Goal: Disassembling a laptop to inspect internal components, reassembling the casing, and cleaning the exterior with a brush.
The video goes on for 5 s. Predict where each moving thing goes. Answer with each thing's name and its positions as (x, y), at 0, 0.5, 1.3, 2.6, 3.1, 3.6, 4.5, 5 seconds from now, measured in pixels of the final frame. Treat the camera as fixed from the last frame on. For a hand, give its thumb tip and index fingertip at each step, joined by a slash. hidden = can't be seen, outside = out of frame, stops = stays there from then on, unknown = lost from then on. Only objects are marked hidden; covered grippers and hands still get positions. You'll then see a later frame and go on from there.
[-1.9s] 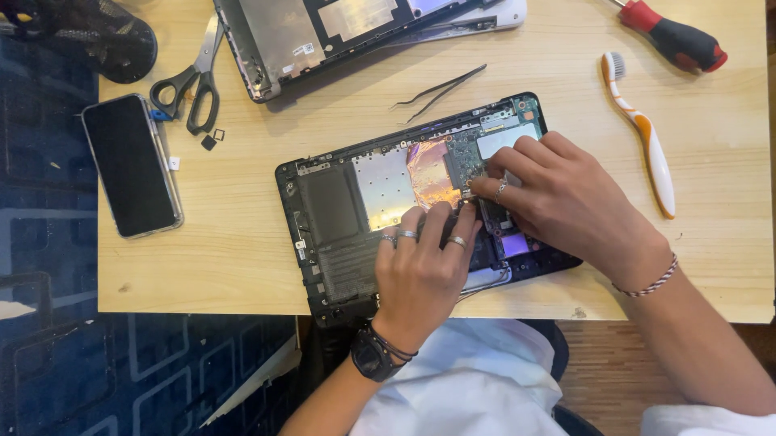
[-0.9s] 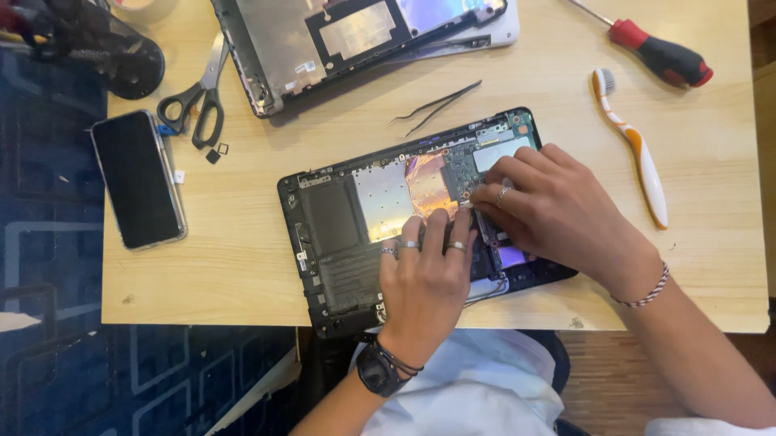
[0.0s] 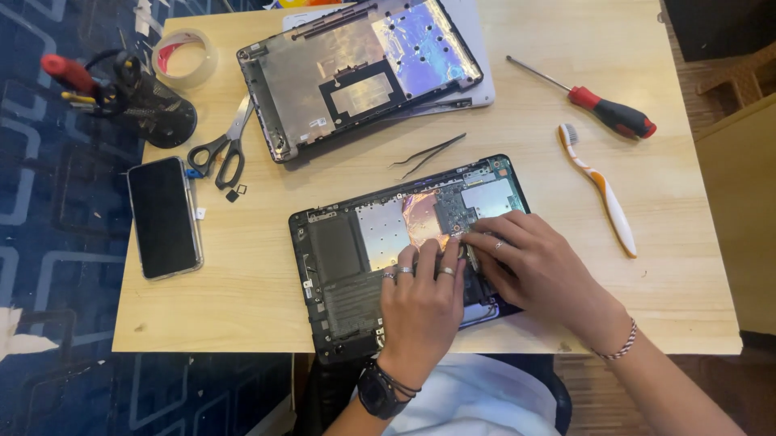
black laptop bottom cover: (360, 70) (360, 70) (360, 70) (354, 88) (350, 78) (350, 86) (196, 86) (229, 81)
black curved tweezers: (432, 151) (432, 151) (432, 151) (432, 151) (432, 151) (432, 151) (430, 144) (442, 128)
left hand: (460, 260)/(453, 242) (458, 260)/(454, 234) (462, 266)/(455, 242) (280, 94)/(262, 96) (225, 82)/(231, 80) (209, 90)/(189, 66) (168, 105)/(154, 97) (185, 103)/(169, 99)

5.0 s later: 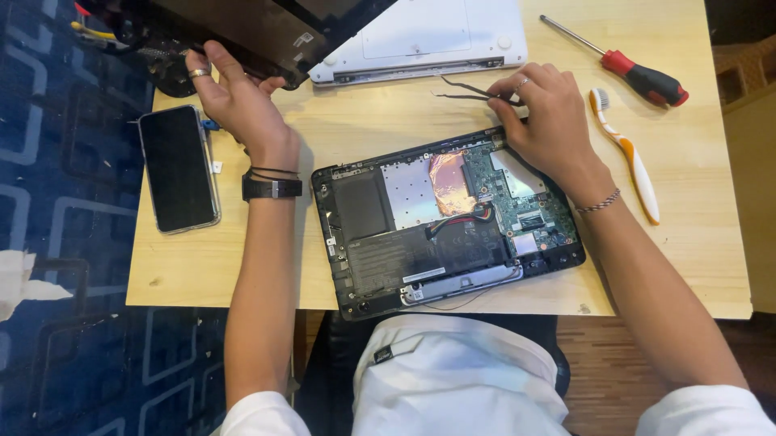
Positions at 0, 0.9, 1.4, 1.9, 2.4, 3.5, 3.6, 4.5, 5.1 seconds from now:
black laptop bottom cover: (261, 30) (274, 50) (269, 42) (268, 43) (281, 48) (264, 6) (263, 14) (368, 39) (335, 31)
black curved tweezers: (479, 93) (476, 101) (483, 100) (532, 74) (527, 73) (593, 44) (579, 50) (591, 54) (607, 58)
left hand: (215, 51)/(191, 48) (216, 53)/(197, 43) (220, 50)/(207, 41) (224, 53)/(206, 41) (223, 51)/(215, 38) (219, 49)/(206, 46) (220, 51)/(207, 46) (243, 71)/(267, 40) (199, 52)/(179, 25)
right hand: (495, 100)/(495, 97) (496, 99)/(494, 97) (485, 103)/(489, 103) (539, 77)/(546, 76) (535, 71)/(541, 74) (589, 55)/(596, 55) (571, 56)/(579, 54) (652, 37)/(563, 34) (615, 27)/(556, 25)

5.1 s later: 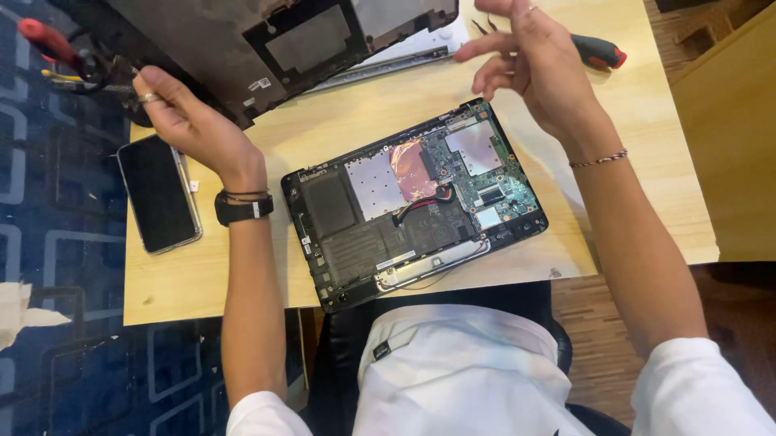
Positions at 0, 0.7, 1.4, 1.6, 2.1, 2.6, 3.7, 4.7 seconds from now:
black laptop bottom cover: (279, 46) (422, 204) (416, 196) (414, 195) (409, 198) (510, 115) (395, 27) (365, 96)
left hand: (153, 82)/(137, 62) (290, 244)/(314, 242) (293, 254)/(300, 229) (296, 256)/(302, 232) (284, 268)/(287, 242) (415, 280)/(402, 264) (408, 259)/(403, 260) (405, 262)/(404, 267)
right hand: (520, 4)/(478, 11) (529, 177)/(513, 162) (515, 186)/(524, 172) (516, 188)/(524, 170) (535, 186)/(541, 165) (652, 104)/(629, 83) (496, 8)/(486, 22) (449, 253)/(436, 251)

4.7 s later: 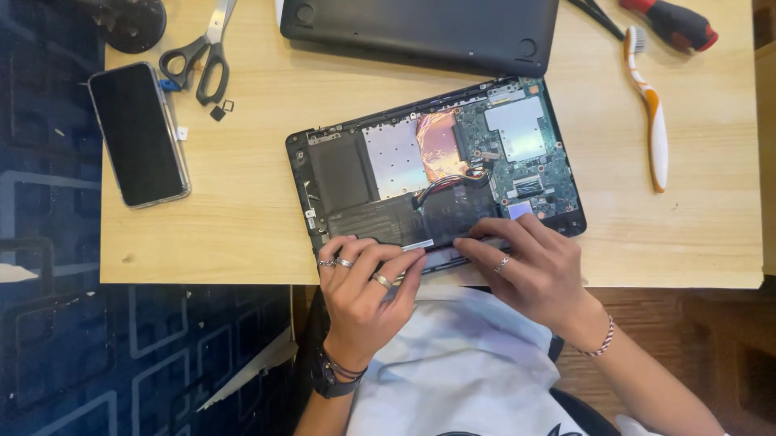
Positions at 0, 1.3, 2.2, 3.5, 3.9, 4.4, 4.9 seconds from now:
left hand: (422, 250)/(422, 255) (401, 264)/(426, 256) (404, 266)/(415, 257) (398, 267)/(416, 258) (380, 277)/(415, 260) stops
right hand: (472, 245)/(459, 240) (477, 254)/(467, 238) (503, 255)/(471, 242) (533, 253)/(488, 243) (524, 249)/(491, 243) (515, 231)/(492, 237) (515, 243)/(495, 239)

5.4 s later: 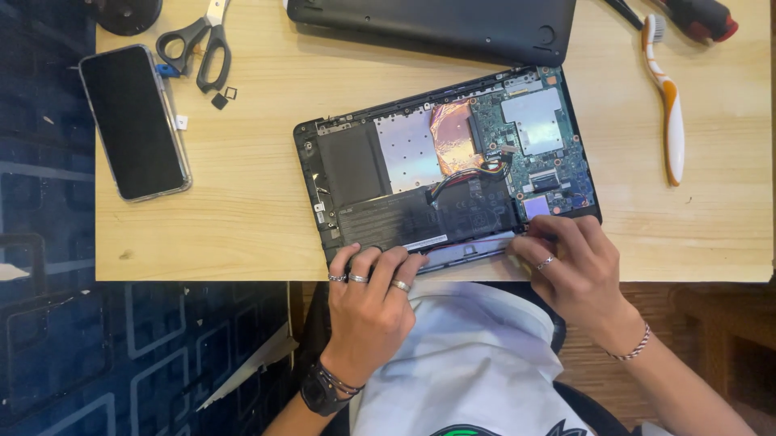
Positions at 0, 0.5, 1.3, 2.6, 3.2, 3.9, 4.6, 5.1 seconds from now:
black laptop bottom cover: (432, 22) (432, 22) (432, 22) (432, 22) outside (444, 211) (330, 323) (286, 316)
left hand: (385, 272)/(422, 257) (387, 269)/(420, 258) (384, 270)/(423, 256) (362, 230)/(383, 224) outside (331, 310)/(305, 287) (260, 359)/(217, 365) (202, 358)/(229, 317)
right hand: (543, 237)/(517, 246) (538, 236)/(509, 234) (525, 242)/(508, 230) (589, 186)/(564, 183) (527, 16)/outside (564, 260)/(597, 221) (453, 359)/(466, 336) (512, 212)/(526, 179)

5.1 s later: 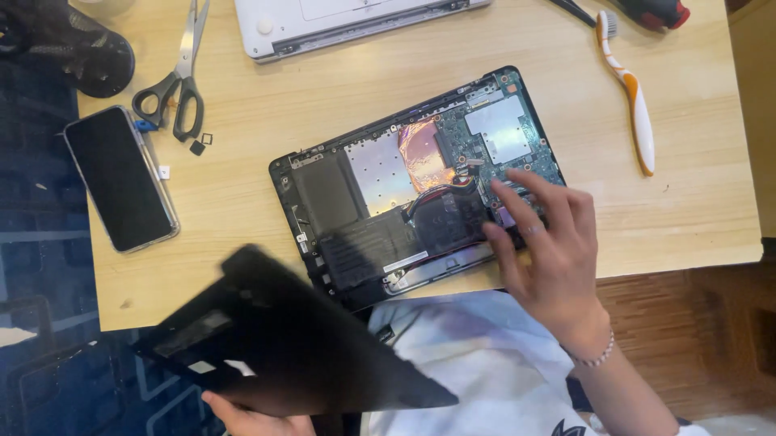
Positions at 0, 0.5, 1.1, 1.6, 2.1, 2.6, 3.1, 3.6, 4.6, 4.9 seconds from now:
black laptop bottom cover: (285, 345) (161, 389) (202, 384) (199, 383) (207, 381) (213, 380) (204, 376) (198, 365) stops
left hand: (207, 396)/(231, 351) (206, 399)/(228, 384) (224, 384)/(238, 377) (229, 375)/(240, 374) (221, 386)/(241, 375) (225, 378)/(244, 370) (228, 371)/(241, 372) (221, 365)/(240, 364) stops
right hand: (488, 223)/(496, 191) (465, 183)/(476, 166) (473, 176)/(478, 162) (471, 176)/(466, 177) (470, 185)/(463, 174) (475, 201)/(469, 176) (468, 199)/(460, 175) (469, 201)/(459, 172) (470, 199)/(462, 174) (473, 201)/(467, 177)

